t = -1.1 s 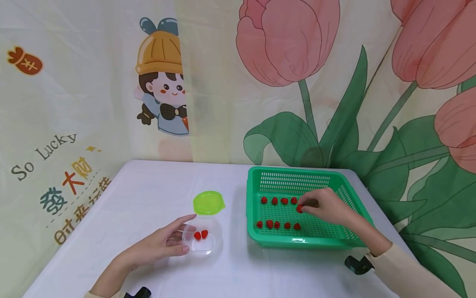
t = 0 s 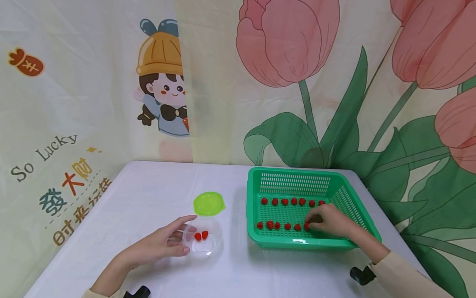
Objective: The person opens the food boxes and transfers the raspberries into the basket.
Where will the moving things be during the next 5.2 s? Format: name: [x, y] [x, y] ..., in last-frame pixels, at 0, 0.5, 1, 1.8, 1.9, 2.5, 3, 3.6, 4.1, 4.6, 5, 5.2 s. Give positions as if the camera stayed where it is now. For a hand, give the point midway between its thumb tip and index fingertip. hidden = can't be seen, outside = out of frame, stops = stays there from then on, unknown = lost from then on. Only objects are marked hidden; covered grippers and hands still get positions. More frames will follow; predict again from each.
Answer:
right hand: [293, 222] [294, 223] [294, 219] [244, 204] [234, 205] [202, 223] [196, 227] [192, 233] [189, 235] [187, 235] [186, 238] [187, 240]

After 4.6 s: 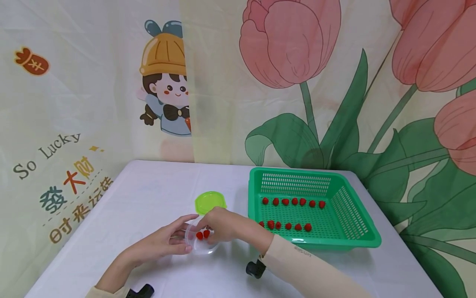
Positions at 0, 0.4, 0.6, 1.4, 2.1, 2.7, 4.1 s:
small red raspberry: [206, 234] [206, 234] [207, 237] [207, 243] [206, 245] [205, 244] [298, 208]
right hand: [189, 234] [188, 237] [189, 239] [193, 244] [194, 246] [193, 246] [283, 209]

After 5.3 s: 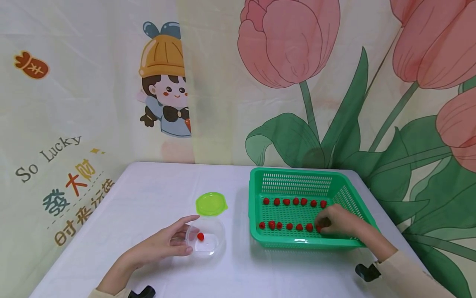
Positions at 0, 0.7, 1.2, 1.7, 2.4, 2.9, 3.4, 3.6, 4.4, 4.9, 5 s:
right hand: [304, 226] [292, 213] [244, 216] [209, 228] [193, 235] [188, 240] [188, 241] [189, 240] [188, 242] stops

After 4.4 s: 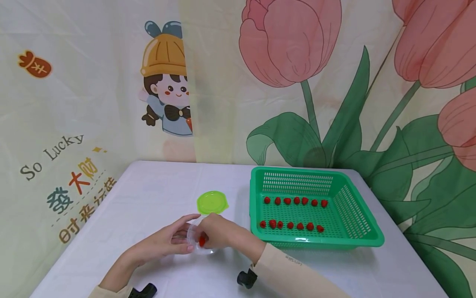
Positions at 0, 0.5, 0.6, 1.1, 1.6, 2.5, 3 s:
small red raspberry: [202, 241] [202, 242] [202, 242] [215, 233] [260, 208] [329, 217] [330, 226]
right hand: [189, 241] [189, 242] [189, 242] [201, 233] [245, 210] [313, 216] [313, 223]

